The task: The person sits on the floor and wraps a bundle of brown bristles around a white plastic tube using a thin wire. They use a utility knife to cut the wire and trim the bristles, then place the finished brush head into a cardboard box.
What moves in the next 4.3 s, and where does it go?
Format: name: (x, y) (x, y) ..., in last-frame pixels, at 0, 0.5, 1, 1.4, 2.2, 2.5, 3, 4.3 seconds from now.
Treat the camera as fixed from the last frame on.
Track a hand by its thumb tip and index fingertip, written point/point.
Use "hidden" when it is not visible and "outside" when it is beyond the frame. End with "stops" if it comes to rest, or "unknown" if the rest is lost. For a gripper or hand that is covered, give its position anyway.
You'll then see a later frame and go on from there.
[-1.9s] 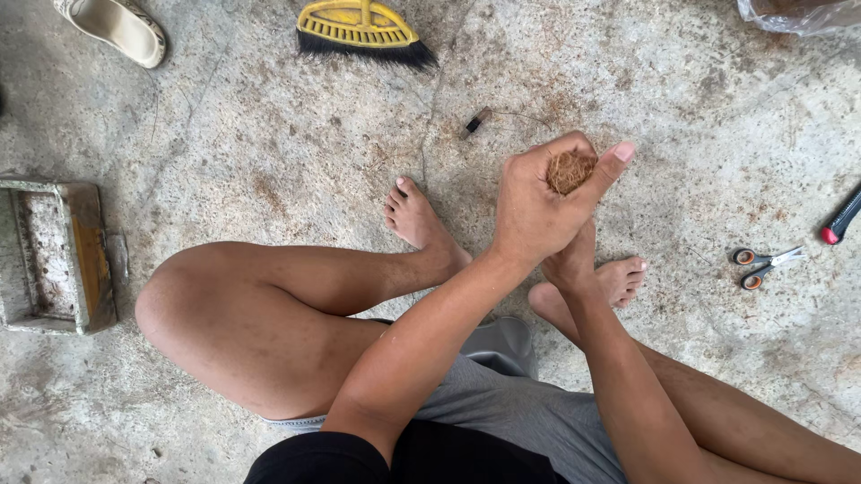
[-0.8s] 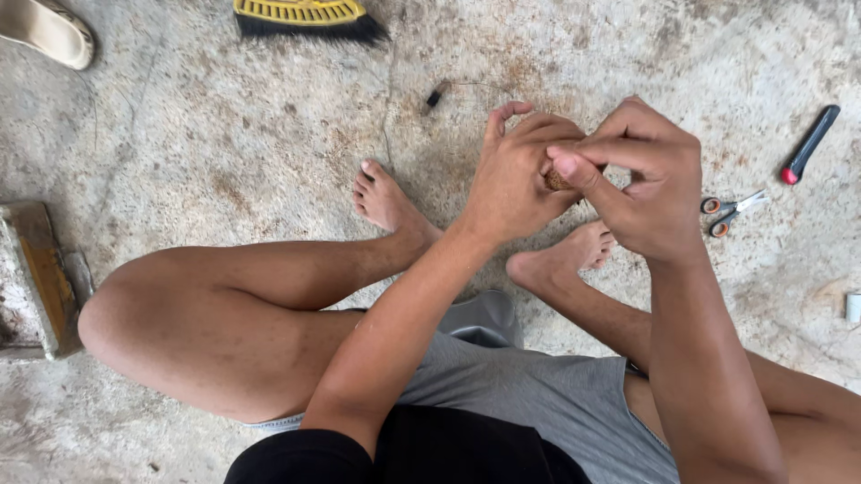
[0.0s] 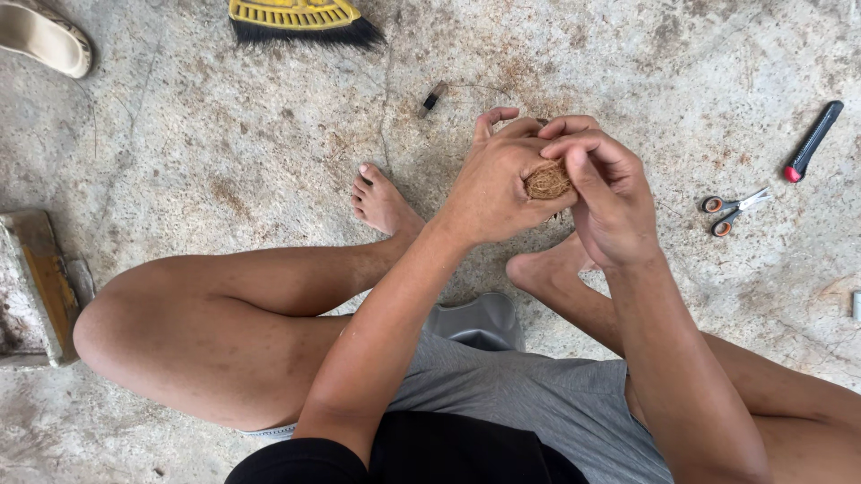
brown coconut fiber bundle: (546, 181) (482, 113) (470, 74) (473, 72) (515, 156) (489, 159) (498, 180) (467, 87)
white plastic tube: hidden (508, 171) (517, 149) (637, 143) (568, 184) (588, 254) (634, 190) (542, 185)
left hand: (574, 199)/(566, 180) (496, 80)/(500, 91) (470, 89)/(447, 26) (456, 71)/(460, 46) (538, 149)/(517, 96) (483, 123)/(495, 88) (536, 165)/(542, 125) (455, 89)/(475, 52)
right hand: (572, 158)/(553, 161) (498, 188)/(501, 175) (523, 175)/(531, 175) (575, 153)/(596, 138) (525, 165)/(544, 128) (510, 214)/(545, 155) (531, 172)/(548, 164) (535, 197)/(545, 198)

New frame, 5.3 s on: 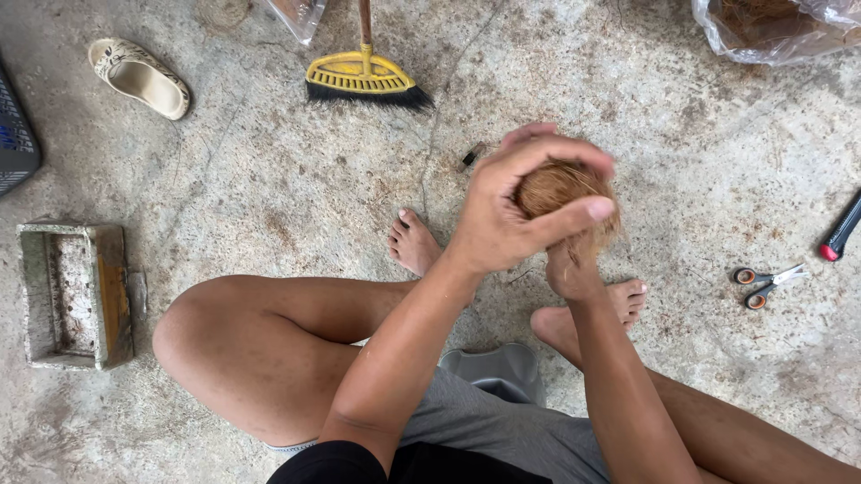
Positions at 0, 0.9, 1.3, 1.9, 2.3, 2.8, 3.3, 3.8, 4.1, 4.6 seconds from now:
brown coconut fiber bundle: (562, 195) (564, 207) (565, 209) (567, 226) (559, 220) (551, 213) (543, 207) (550, 204) (552, 217) (550, 217)
left hand: (608, 209)/(603, 173) (606, 207)/(589, 199) (593, 203)/(588, 188) (610, 249)/(616, 170) (605, 188)/(602, 141) (573, 180)/(561, 117) (606, 204)/(556, 124) (588, 177)/(583, 192) (597, 195)/(563, 224) (599, 189)/(571, 214)
right hand: (553, 222)/(546, 197) (563, 226)/(577, 197) (572, 197)/(571, 191) (578, 201)/(578, 200) (582, 209)/(561, 204) (540, 233)/(543, 213) (542, 220)/(551, 196) (601, 215)/(591, 194) (645, 153)/(627, 149) (536, 139)/(530, 127)

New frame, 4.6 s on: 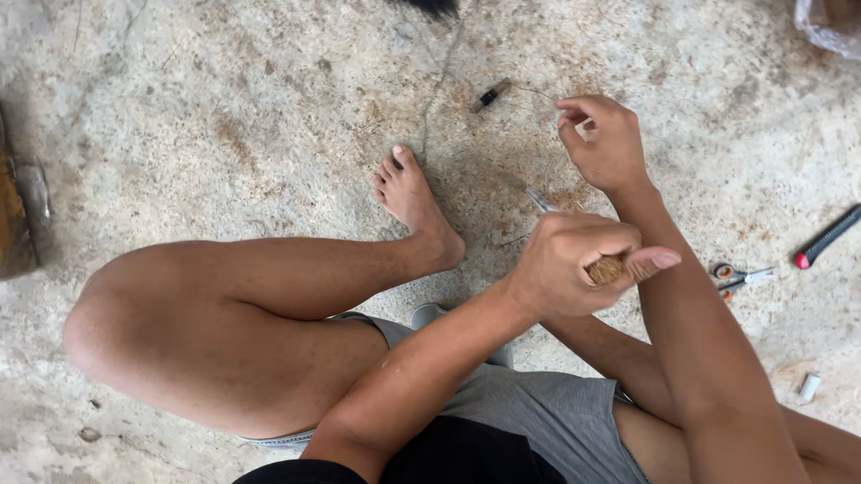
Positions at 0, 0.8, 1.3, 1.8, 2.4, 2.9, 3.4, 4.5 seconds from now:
brown coconut fiber bundle: (604, 270) (589, 238) (707, 238) (727, 266) (747, 295) (750, 248) (754, 197) (747, 202)
white plastic tube: (542, 203) (513, 192) (570, 220) (595, 241) (591, 237) (570, 228) (580, 215) (579, 217)
small spool of dark thread: (491, 95) (556, 87) (830, 241) (799, 323) (785, 259) (599, 228) (770, 350) (722, 332)
left hand: (679, 259)/(630, 272) (647, 212)/(598, 247) (749, 250)/(731, 253) (760, 356)/(748, 312) (765, 316)/(749, 301) (810, 287)/(776, 271) (800, 206)/(760, 220) (781, 212)/(759, 223)
right hand: (563, 122)/(558, 106) (550, 105)/(557, 98) (768, 219)/(768, 249) (737, 301)/(752, 319) (719, 244)/(757, 268) (618, 234)/(644, 218) (787, 317)/(769, 292) (693, 292)/(678, 319)

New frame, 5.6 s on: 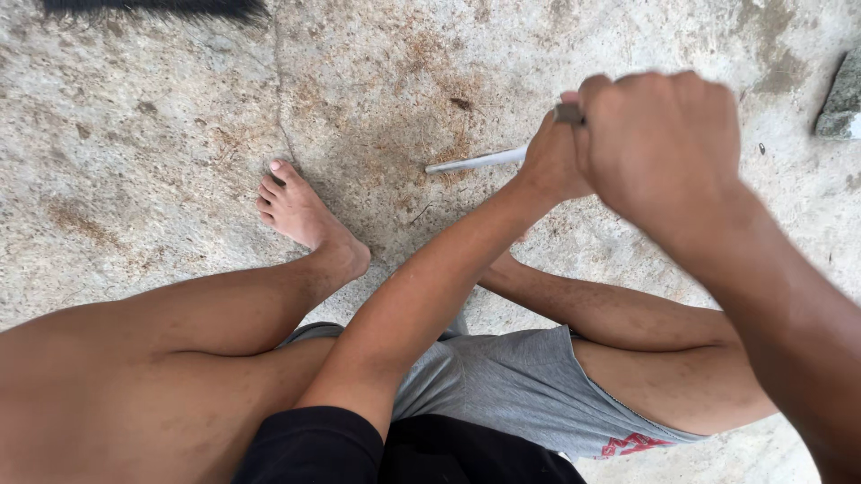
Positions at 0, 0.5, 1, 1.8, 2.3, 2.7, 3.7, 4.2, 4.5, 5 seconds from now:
brown coconut fiber bundle: hidden (634, 99) (630, 102) (633, 109) (636, 113) (643, 125) (650, 179) (660, 132) (661, 128) (644, 89)
white plastic tube: (490, 160) (488, 151) (484, 153) (494, 158) (491, 157) (495, 159) (510, 172) (503, 158) (505, 164) (499, 151)
small spool of dark thread: (572, 114) (586, 210) (684, 201) (574, 125) (630, 205) (709, 196) (639, 117) (619, 164) (707, 184) (637, 199)
left hand: (634, 150)/(615, 143) (668, 89)/(647, 96) (643, 112)/(631, 123) (640, 132)/(621, 149) (646, 126)/(639, 127) (654, 142)/(645, 145) (663, 190)/(632, 189) (653, 160)/(653, 153) (668, 135)/(671, 111) (664, 99)/(657, 69)
right hand: (584, 112)/(613, 127) (567, 174)/(588, 200) (658, 175)/(658, 223) (579, 116)/(603, 129) (611, 172)/(628, 220) (680, 167)/(684, 224) (628, 125)/(682, 154) (618, 157)/(648, 184) (686, 147)/(645, 184) (619, 152)/(613, 223)

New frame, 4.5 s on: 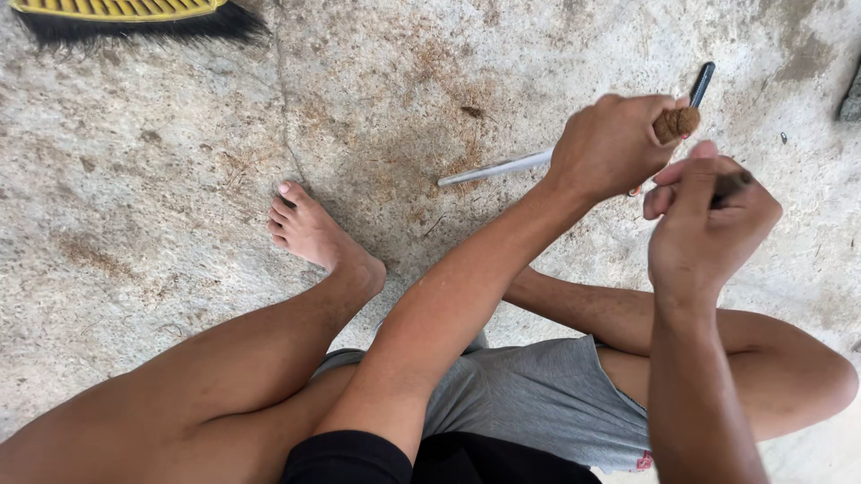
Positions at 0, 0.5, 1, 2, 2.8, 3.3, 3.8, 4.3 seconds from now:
brown coconut fiber bundle: (675, 124) (656, 84) (659, 107) hidden (641, 77) (663, 121) (667, 177) hidden
small spool of dark thread: (729, 186) (656, 203) (750, 180) (584, 134) (669, 184) (736, 132) (665, 94) (554, 125)
left hand: (683, 132)/(684, 106) (678, 95)/(669, 63) (681, 119)/(677, 94) (656, 157)/(641, 129) (653, 96)/(649, 67) (665, 139)/(660, 132) (664, 187)/(655, 180) (649, 122)/(637, 150)
right hand: (706, 147)/(663, 186) (636, 155)/(630, 228) (704, 147)/(716, 201) (601, 111)/(633, 147) (651, 148)/(627, 218) (691, 117)/(711, 149) (624, 104)/(692, 138) (582, 120)/(610, 136)

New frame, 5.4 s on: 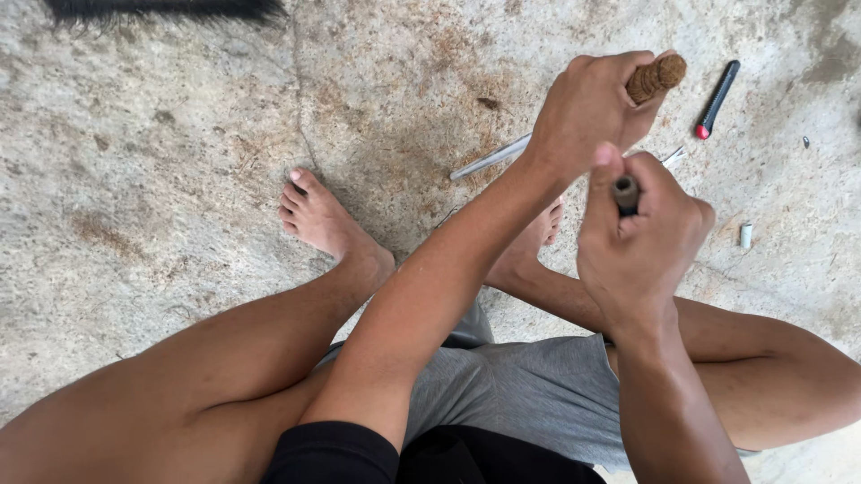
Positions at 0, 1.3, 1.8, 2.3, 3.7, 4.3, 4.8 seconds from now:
brown coconut fiber bundle: (652, 78) (677, 185) (676, 102) (653, 88) hidden (649, 92) (649, 88)
white plastic tube: (503, 152) (524, 174) (517, 157) (508, 157) (509, 168) (504, 154) (503, 153)
small spool of dark thread: (626, 194) (687, 100) (597, 134) (660, 188) (593, 111) (684, 151) (627, 153)
left hand: (652, 108)/(647, 75) (673, 195)/(665, 182) (655, 106)/(661, 104) (659, 114)/(656, 78) (650, 173)/(636, 166) (666, 114)/(649, 105) (647, 116)/(641, 80)
right hand: (599, 150)/(609, 217) (635, 112)/(695, 133) (608, 126)/(638, 162) (639, 150)/(644, 203) (610, 115)/(644, 122) (656, 118)/(625, 167) (607, 128)/(598, 163)

